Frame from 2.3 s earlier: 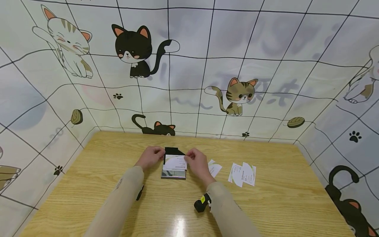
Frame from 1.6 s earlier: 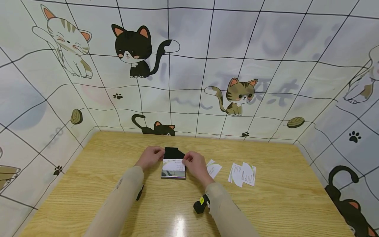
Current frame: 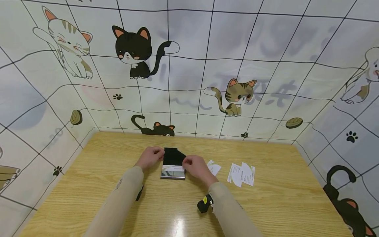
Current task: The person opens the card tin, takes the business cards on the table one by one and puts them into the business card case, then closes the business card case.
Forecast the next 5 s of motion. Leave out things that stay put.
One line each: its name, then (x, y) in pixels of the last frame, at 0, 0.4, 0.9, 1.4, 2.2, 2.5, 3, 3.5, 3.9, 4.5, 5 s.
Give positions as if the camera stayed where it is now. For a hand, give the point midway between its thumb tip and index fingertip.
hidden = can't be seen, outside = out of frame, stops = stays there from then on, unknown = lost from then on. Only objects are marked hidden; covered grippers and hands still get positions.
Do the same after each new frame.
white business card: (213, 169) (213, 169) (213, 169) (210, 171) (209, 171) (208, 171) (203, 168) (197, 162) (191, 163) (182, 162) (177, 163)
right hand: (185, 166) (196, 162) (207, 161) (211, 165) (213, 165) (213, 162) (210, 159) (205, 155) (200, 156) (192, 156) (187, 158)

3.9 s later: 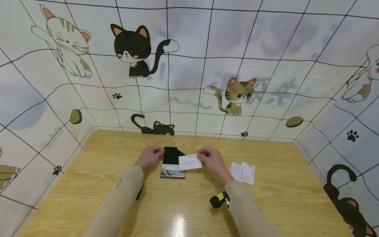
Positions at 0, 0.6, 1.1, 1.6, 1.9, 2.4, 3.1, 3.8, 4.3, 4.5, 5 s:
white business card: (190, 162) (181, 162) (176, 163) (174, 162) (174, 163) (173, 166) stops
right hand: (200, 155) (192, 156) (187, 157) (186, 157) (185, 158) (183, 163) (182, 167) (193, 162) (212, 157) (221, 158) (232, 165)

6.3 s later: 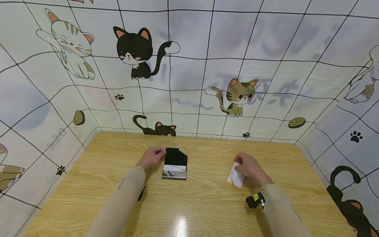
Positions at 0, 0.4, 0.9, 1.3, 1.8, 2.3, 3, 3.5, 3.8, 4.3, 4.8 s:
white business card: (236, 175) (230, 172) (223, 168) (214, 165) (201, 163) (189, 162) (179, 163) (175, 163) (175, 164) (175, 166) (174, 168)
right hand: (237, 165) (235, 160) (228, 156) (221, 154) (210, 154) (199, 155) (191, 158) (187, 159) (186, 160) (186, 163) (184, 166)

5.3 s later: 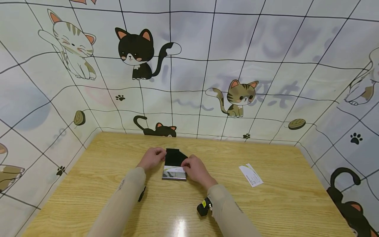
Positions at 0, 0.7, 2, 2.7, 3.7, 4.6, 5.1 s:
white business card: (251, 175) (251, 175) (251, 175) (251, 175) (250, 177) (243, 176) (227, 168)
right hand: (185, 168) (197, 161) (239, 164) (244, 169) (245, 170) (241, 162) (234, 158)

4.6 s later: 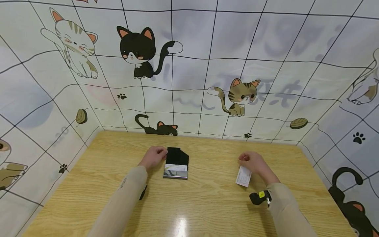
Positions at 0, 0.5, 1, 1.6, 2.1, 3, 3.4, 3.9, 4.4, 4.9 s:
white business card: (244, 175) (228, 166) (216, 162) (203, 160) (192, 161) (182, 163) (177, 162) (176, 164) stops
right hand: (242, 162) (235, 157) (224, 154) (211, 153) (200, 153) (190, 156) (186, 156) (185, 158) (185, 161) (184, 165)

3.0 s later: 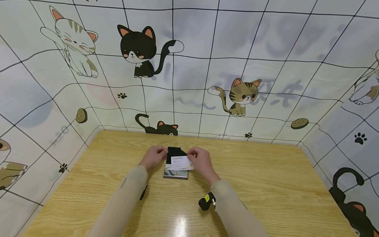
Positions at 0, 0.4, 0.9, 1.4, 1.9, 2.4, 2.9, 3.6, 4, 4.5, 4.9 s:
white business card: (182, 163) (178, 162) (177, 164) (176, 165) (176, 166) stops
right hand: (190, 155) (187, 156) (186, 158) (186, 161) (185, 165) (185, 167) (185, 166) (193, 165) (193, 171) (191, 176) (191, 176)

